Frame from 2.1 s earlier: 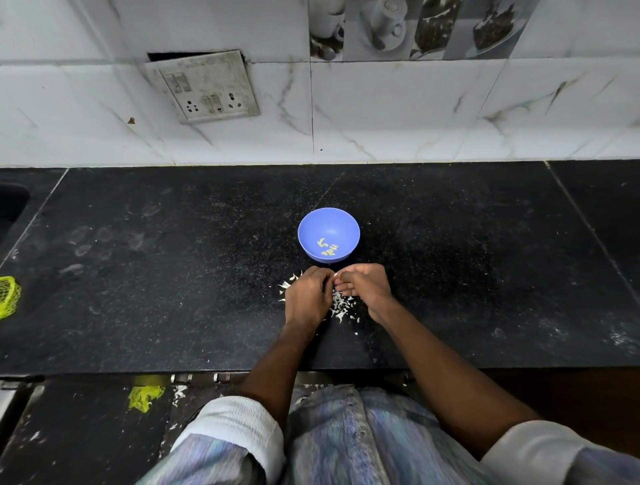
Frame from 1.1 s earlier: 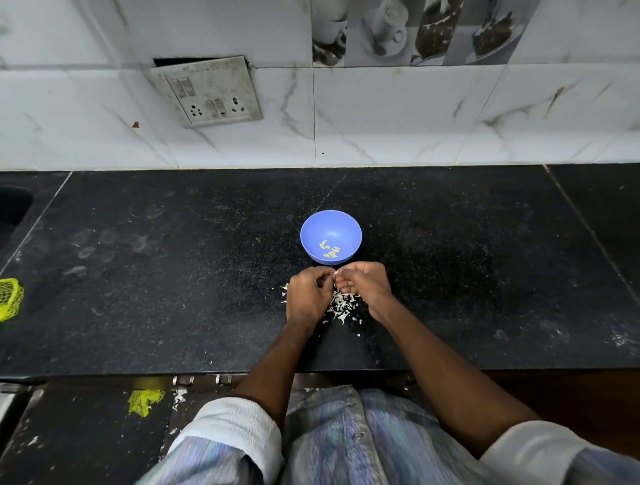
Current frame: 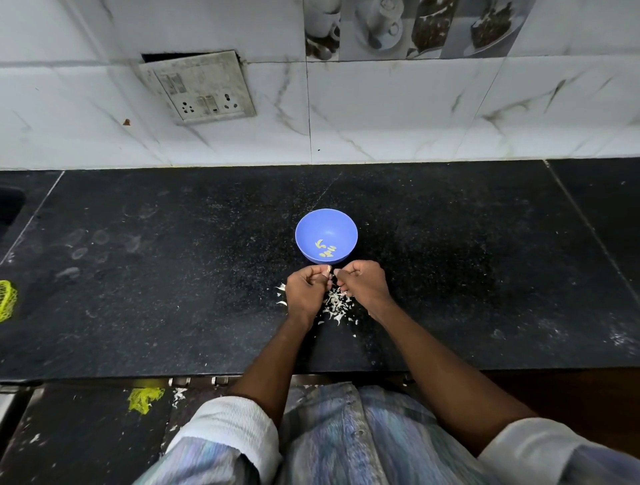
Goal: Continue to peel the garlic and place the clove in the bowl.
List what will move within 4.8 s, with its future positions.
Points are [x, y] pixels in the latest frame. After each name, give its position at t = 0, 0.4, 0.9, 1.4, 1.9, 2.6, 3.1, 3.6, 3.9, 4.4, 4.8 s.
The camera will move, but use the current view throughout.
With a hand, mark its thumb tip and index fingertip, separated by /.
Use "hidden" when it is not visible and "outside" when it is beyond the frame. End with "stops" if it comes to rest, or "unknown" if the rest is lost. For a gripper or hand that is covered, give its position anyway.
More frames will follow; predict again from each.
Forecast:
left hand: [324, 275]/[330, 273] [329, 276]/[335, 274] [324, 282]/[331, 277] [325, 280]/[332, 284] [315, 292]/[324, 282] [321, 282]/[326, 279] [331, 287]/[337, 285] [321, 281]/[325, 278] [330, 282]/[332, 276] stops
right hand: [337, 274]/[340, 279] [339, 277]/[336, 271] [339, 274]/[336, 277] [339, 281]/[334, 279] [335, 285]/[330, 284] [339, 284]/[333, 281] [341, 276]/[338, 277] [336, 283]/[331, 282] [337, 288]/[334, 283] [338, 283]/[340, 282] [341, 282]/[339, 283]

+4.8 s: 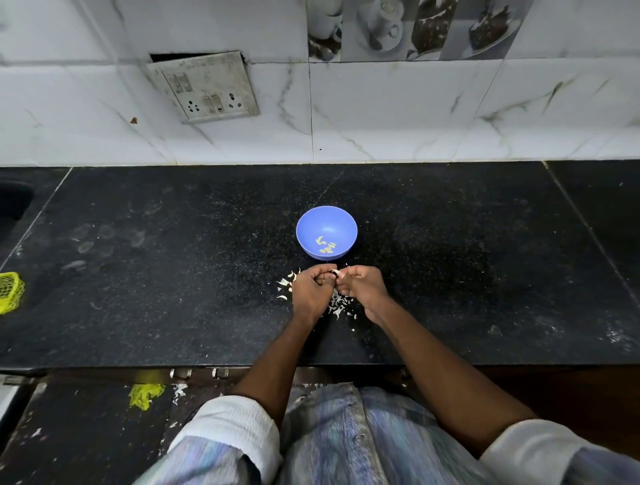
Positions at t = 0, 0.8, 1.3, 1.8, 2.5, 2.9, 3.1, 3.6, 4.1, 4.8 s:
left hand: [330, 279]/[336, 271] [329, 276]/[332, 274] [328, 278]/[335, 274] [327, 278]/[336, 273] [329, 274]/[333, 268] [331, 270]/[333, 271] [331, 269]/[331, 274] [327, 265]/[329, 275] [335, 274]/[333, 283] [335, 272]/[336, 274]

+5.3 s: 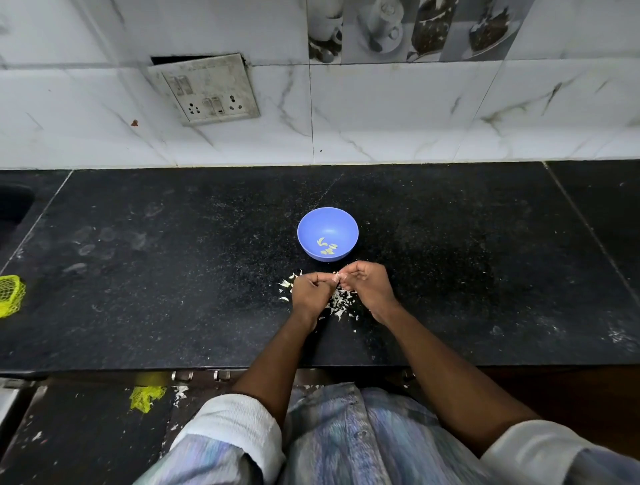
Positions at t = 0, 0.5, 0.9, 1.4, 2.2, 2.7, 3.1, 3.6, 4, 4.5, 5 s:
left hand: [335, 281]/[338, 282] [324, 286]/[329, 282] [336, 281]/[340, 282] [326, 281]/[331, 278] [325, 270]/[327, 273] [325, 272]/[331, 280] [324, 275]/[330, 276] [325, 278]/[326, 283] [326, 281]/[329, 285] [324, 278]/[329, 277] [330, 279]/[334, 276]

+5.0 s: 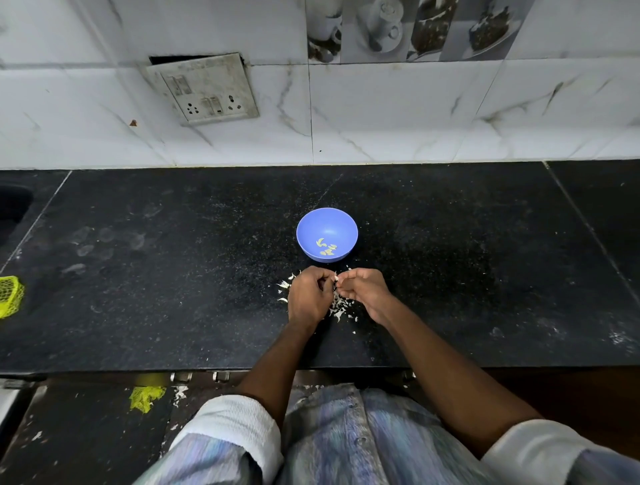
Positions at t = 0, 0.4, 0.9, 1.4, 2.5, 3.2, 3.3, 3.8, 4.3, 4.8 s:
small garlic clove: [337, 278] [336, 277] [335, 274] [338, 275] [343, 272] [340, 272] [341, 270] [343, 241] hidden hidden
left hand: [329, 280]/[333, 277] [328, 282]/[331, 283] [330, 276]/[332, 277] [335, 280]/[334, 283] [328, 276]/[328, 285] [336, 277]/[334, 267] [333, 277]/[334, 268] [331, 270]/[332, 275] [325, 289]/[327, 290] [271, 287]/[278, 281]
right hand: [339, 287]/[338, 282] [339, 285]/[339, 280] [337, 276]/[333, 276] [338, 277]/[336, 273] [346, 275]/[343, 269] [344, 269]/[341, 274] [346, 266]/[343, 273] [344, 239]/[340, 242] [334, 278]/[335, 281] [300, 283]/[291, 277]

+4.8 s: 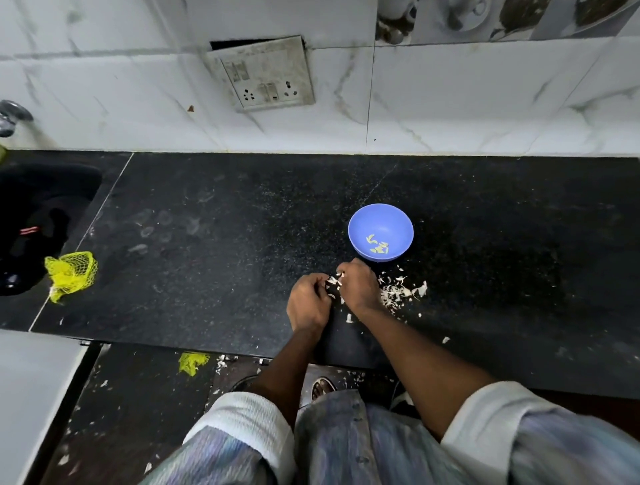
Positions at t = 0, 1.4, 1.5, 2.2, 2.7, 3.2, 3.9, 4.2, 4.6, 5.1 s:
small garlic clove: hidden [339, 277] [337, 275] [379, 277] [382, 275] [385, 276] [390, 274] stops
left hand: [319, 284]/[326, 278] [320, 280]/[333, 268] [326, 282]/[340, 268] [371, 281]/[376, 276] [380, 276]/[383, 282] [382, 281]/[384, 283] [386, 280]/[387, 284] stops
right hand: [348, 281]/[339, 275] [346, 283]/[339, 279] [348, 284]/[340, 280] [382, 284]/[379, 281] [385, 280]/[383, 278] [389, 279]/[384, 277] [393, 279]/[387, 276] [396, 283]/[388, 281] [396, 277]/[390, 277] [394, 276]/[389, 274]

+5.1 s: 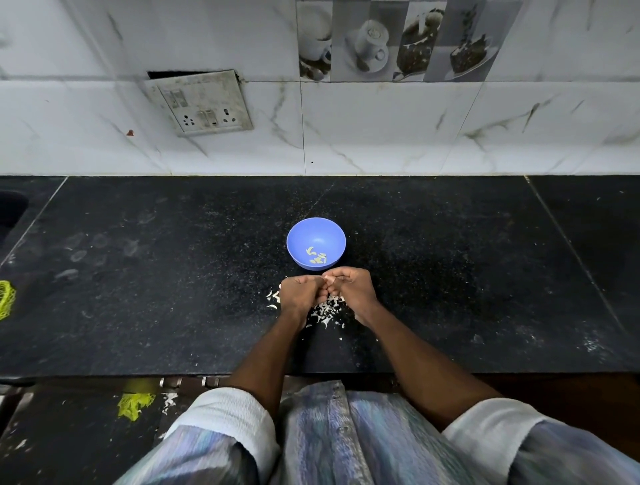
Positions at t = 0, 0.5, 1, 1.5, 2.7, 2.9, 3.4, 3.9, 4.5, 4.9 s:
left hand: [323, 283]/[327, 285] [325, 282]/[328, 286] [325, 280]/[329, 285] [324, 279]/[327, 287] [322, 283]/[327, 283] [318, 285]/[321, 288] [317, 288]/[314, 300] [323, 289]/[320, 299] [324, 285]/[324, 288] [317, 285]/[323, 283]

